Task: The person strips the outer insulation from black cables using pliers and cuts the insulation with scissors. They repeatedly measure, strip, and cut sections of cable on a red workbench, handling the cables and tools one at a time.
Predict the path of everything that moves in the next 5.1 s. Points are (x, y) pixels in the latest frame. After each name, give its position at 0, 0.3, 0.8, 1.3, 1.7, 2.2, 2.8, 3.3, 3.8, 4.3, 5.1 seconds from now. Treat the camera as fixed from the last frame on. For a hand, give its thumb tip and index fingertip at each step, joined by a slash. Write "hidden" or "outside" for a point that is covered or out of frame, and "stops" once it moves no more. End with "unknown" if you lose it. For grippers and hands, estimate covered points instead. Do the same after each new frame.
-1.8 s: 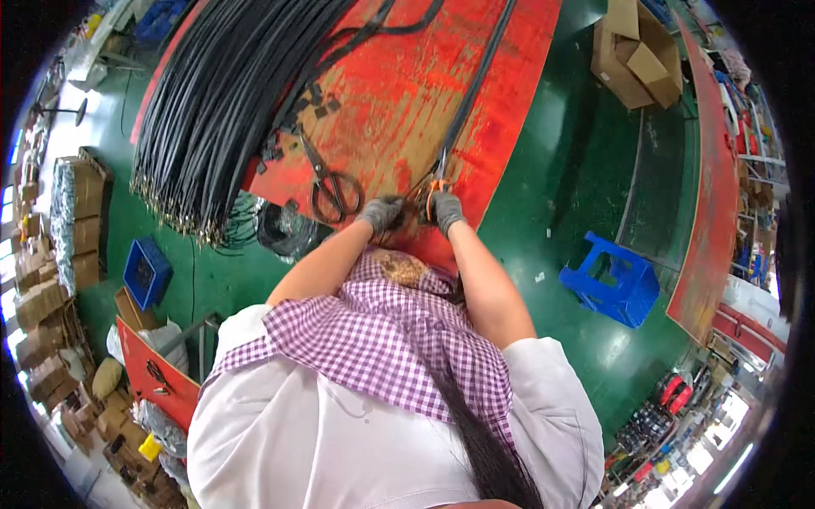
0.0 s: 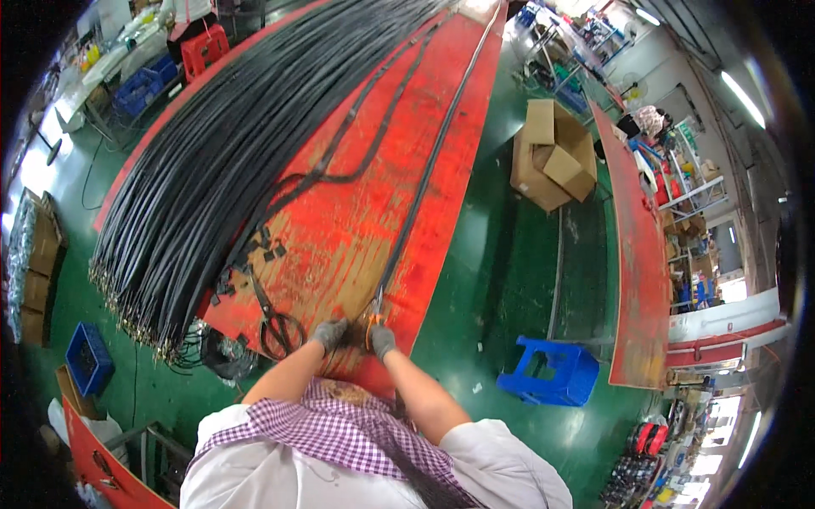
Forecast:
long black sleeved cable: (420, 191) (423, 184) (423, 184) (424, 185) (424, 182) (424, 184) (424, 182) (423, 183) (415, 205) (410, 215) (416, 201)
left hand: (346, 322)/(345, 325) (349, 325)/(346, 326) (351, 327)/(352, 326) (352, 326)/(354, 326) (351, 327)/(353, 326) (351, 327)/(353, 326) (350, 327)/(352, 327) (352, 328)/(353, 328) (352, 331)/(353, 328) (352, 328)/(354, 326) (364, 308)/(361, 307)

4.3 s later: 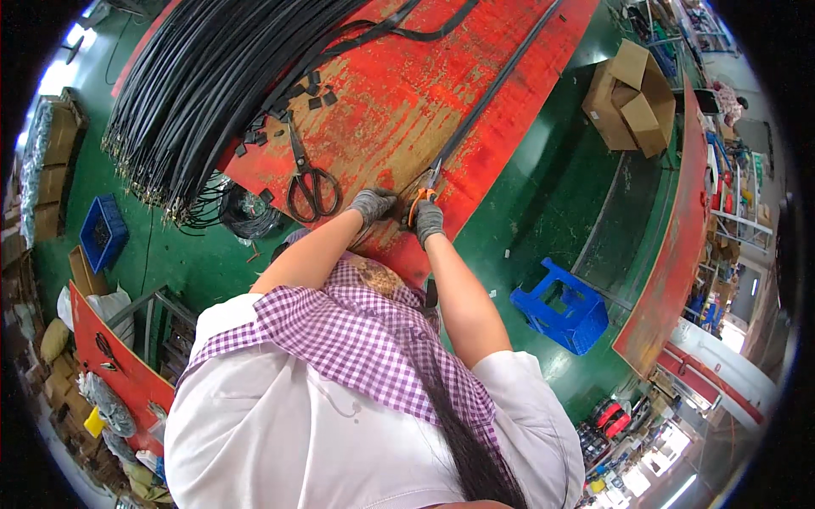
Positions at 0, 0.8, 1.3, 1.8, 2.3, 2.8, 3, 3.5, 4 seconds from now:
orange-handled pliers: (427, 192) (431, 188) (439, 178) (438, 168) (464, 147) (450, 153) (444, 155) stops
long black sleeved cable: (490, 93) (499, 82) (495, 84) (492, 83) (505, 73) (498, 77) (493, 79) (494, 79) (513, 57)
left hand: (395, 199)/(396, 198) (412, 180)/(408, 179) (430, 169)/(425, 170) (429, 166)/(422, 166) (440, 157)/(436, 158) (443, 144)/(442, 153) (430, 137)/(434, 151) (433, 148)/(433, 149) (431, 153)/(433, 153)
right hand: (418, 201)/(412, 209) (423, 194)/(415, 202) (422, 190)/(417, 191) (423, 175)/(419, 176) (448, 160)/(445, 160) (435, 171)/(435, 165) (432, 166)/(430, 168) stops

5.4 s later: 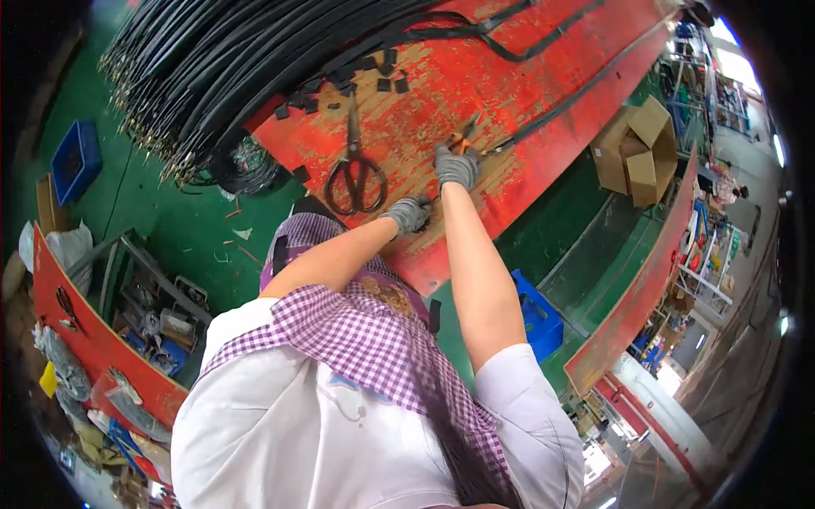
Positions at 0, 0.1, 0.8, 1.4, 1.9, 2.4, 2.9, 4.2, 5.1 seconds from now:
large black scissors: (354, 160) (354, 160) (471, 182) (463, 195) (459, 192) (463, 191) (467, 199) (398, 150) (378, 125)
long black sleeved cable: (560, 108) (562, 104) (554, 113) (546, 123) (546, 125) (543, 126) (553, 118) (581, 119) (599, 102)
left hand: (433, 209)/(435, 210) (434, 211)/(437, 211) (423, 208)/(427, 204) (419, 202)/(422, 203) (417, 213)/(420, 212) (415, 230)/(418, 232) (409, 230)/(411, 232) (406, 261)/(406, 254) (533, 131)/(527, 129)
right hand: (445, 145)/(464, 150) (415, 151)/(441, 141) (456, 185)/(463, 179) (456, 192)/(449, 197) (453, 190)/(447, 193) (462, 185)/(454, 194) (458, 199)/(454, 201) (402, 168)/(405, 166) (415, 267)/(411, 265)

